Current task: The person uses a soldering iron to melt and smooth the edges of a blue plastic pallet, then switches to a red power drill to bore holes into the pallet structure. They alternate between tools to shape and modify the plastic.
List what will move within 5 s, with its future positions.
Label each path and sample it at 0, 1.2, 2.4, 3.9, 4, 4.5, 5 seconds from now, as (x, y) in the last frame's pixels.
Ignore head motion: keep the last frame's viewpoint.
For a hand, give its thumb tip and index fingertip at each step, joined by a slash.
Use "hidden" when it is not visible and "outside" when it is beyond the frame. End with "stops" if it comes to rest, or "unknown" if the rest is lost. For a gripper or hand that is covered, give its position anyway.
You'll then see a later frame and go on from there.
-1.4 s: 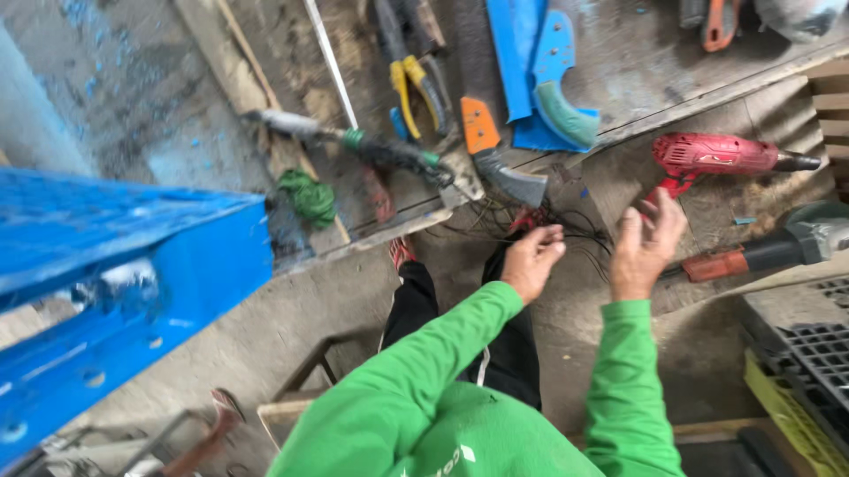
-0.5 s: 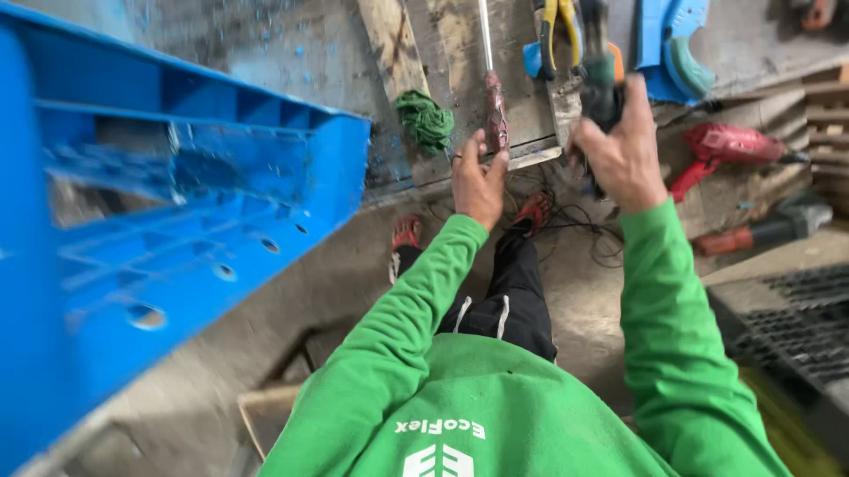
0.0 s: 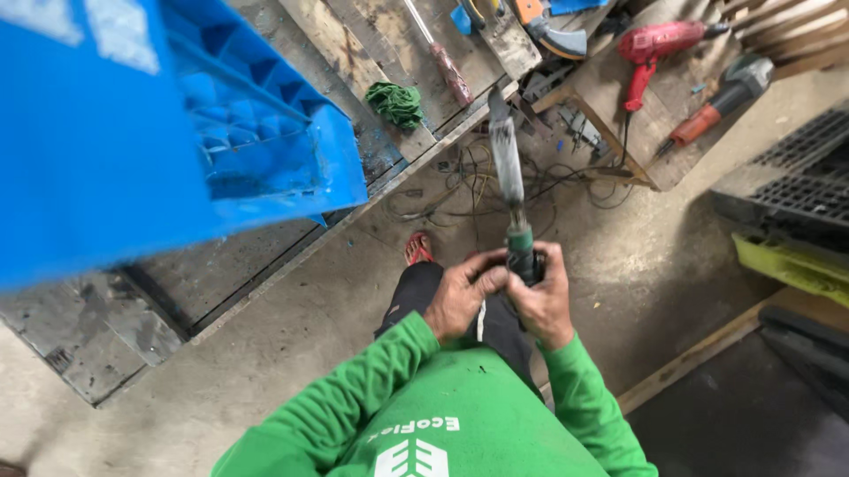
soldering iron with green and black handle: (519, 238) (315, 309) (316, 316) (308, 292) (307, 293) (310, 282) (273, 283)
left hand: (498, 270)/(509, 254) (252, 373)/(277, 358) (265, 213)/(245, 197) (264, 217)/(248, 204) (263, 217)/(248, 202) (267, 218)/(255, 198) (269, 219)/(250, 206)
right hand: (507, 270)/(524, 247) (259, 413)/(278, 367) (231, 387)/(227, 374) (225, 364)/(220, 350) (221, 363)/(215, 351) (220, 356)/(218, 343) (184, 368)/(177, 342)

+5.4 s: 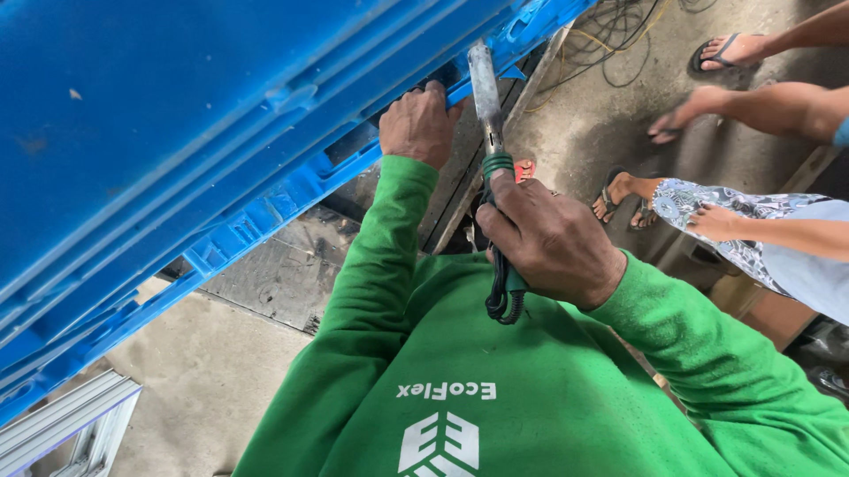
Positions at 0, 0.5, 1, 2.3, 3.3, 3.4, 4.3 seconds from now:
soldering iron with green and black handle: (497, 166) (493, 169) (493, 159) (500, 151) (553, 164) (549, 166) (515, 175)
right hand: (494, 249)/(488, 210) (489, 252)/(481, 213) (487, 239)/(482, 209) (491, 232)/(488, 199) (554, 227)/(561, 207) (549, 231)/(556, 210) (527, 248)/(515, 227)

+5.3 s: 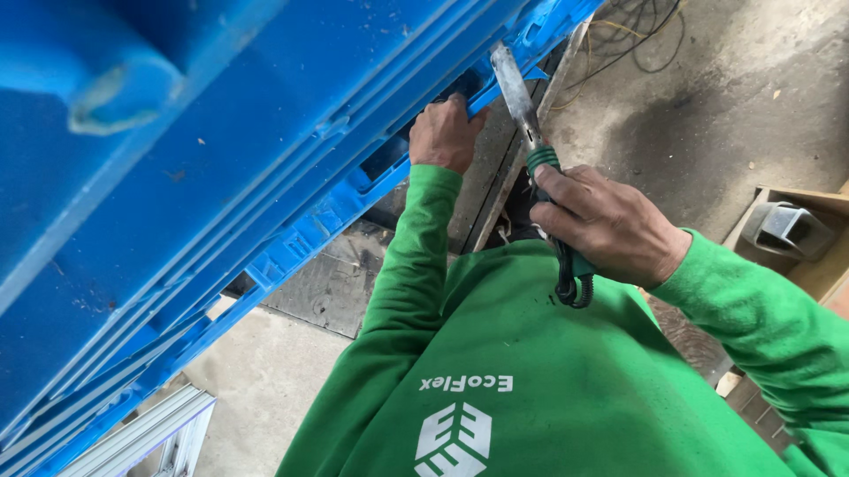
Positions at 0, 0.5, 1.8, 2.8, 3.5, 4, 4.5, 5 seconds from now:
soldering iron with green and black handle: (541, 160) (529, 165) (555, 164) (570, 142) (551, 126) (561, 119) (567, 136) (560, 134)
right hand: (555, 230)/(545, 213) (546, 231)/(536, 216) (548, 238)/(551, 213) (571, 194)/(586, 174) (540, 193)/(550, 162) (554, 174)/(573, 149) (563, 200)/(575, 175) (564, 195)/(571, 171)

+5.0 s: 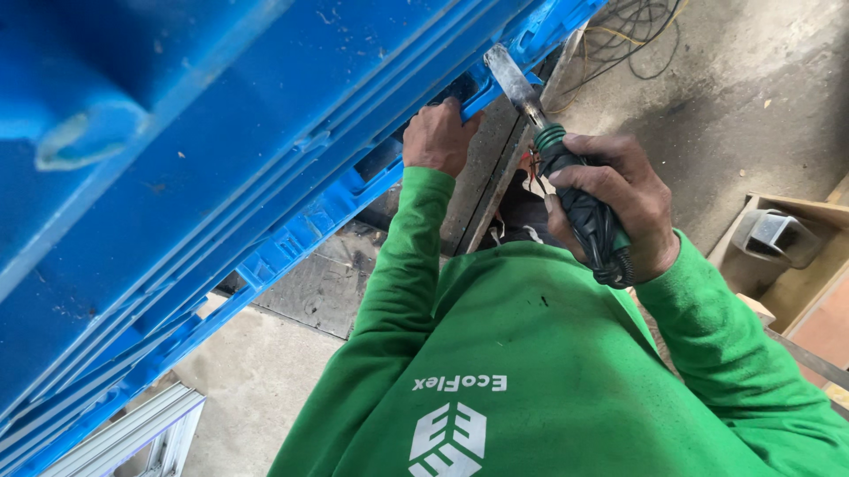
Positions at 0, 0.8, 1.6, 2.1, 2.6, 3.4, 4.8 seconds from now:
soldering iron with green and black handle: (549, 139) (541, 148) (552, 152) (574, 145) (553, 155) (548, 177) (622, 203)
left hand: (484, 115)/(457, 125) (486, 117)/(458, 122) (483, 117)/(456, 125) (483, 115)/(458, 122) (485, 114)/(459, 123) (483, 112)/(458, 121) (483, 116)/(447, 74)
right hand: (552, 200)/(559, 175) (548, 222)/(543, 197) (561, 228)/(565, 197) (582, 199)/(593, 178) (566, 230)/(558, 202) (575, 237)/(556, 223) (621, 256)/(638, 236)

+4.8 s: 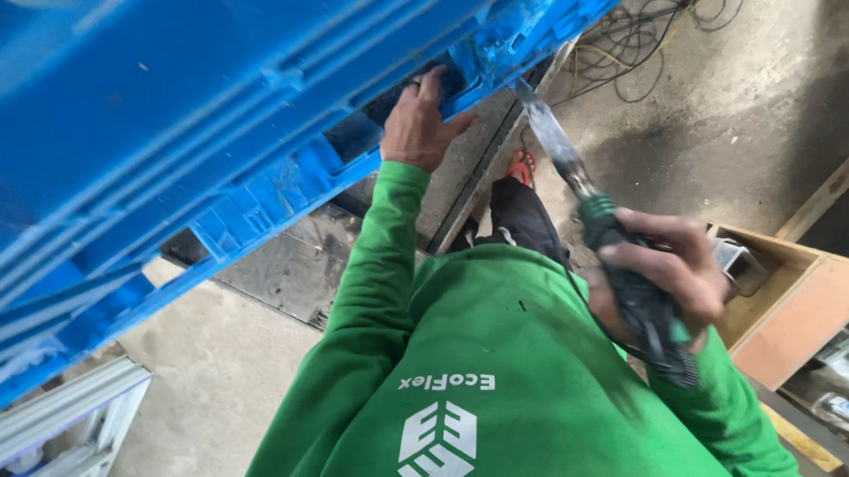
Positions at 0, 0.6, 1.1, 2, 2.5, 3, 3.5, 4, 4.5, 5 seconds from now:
soldering iron with green and black handle: (596, 209) (654, 195) (658, 197) (650, 190) (639, 189) (630, 218) (535, 205) (533, 195) (510, 177) (521, 193)
left hand: (470, 116)/(439, 69) (474, 130)/(471, 98) (470, 127)/(461, 121) (449, 152)/(453, 105) (445, 148)/(430, 121) (440, 164)/(447, 147) (424, 146)/(410, 134) (434, 126)/(427, 123) (437, 125)/(428, 117) (456, 126)/(443, 105)
right hand: (589, 262)/(607, 243) (666, 228)/(678, 210) (678, 229)/(688, 215) (676, 222)/(684, 206) (665, 215)/(672, 201) (662, 253)/(669, 230) (553, 258)/(550, 245) (543, 251)/(540, 234) (517, 241)/(514, 222) (534, 270)/(517, 241)

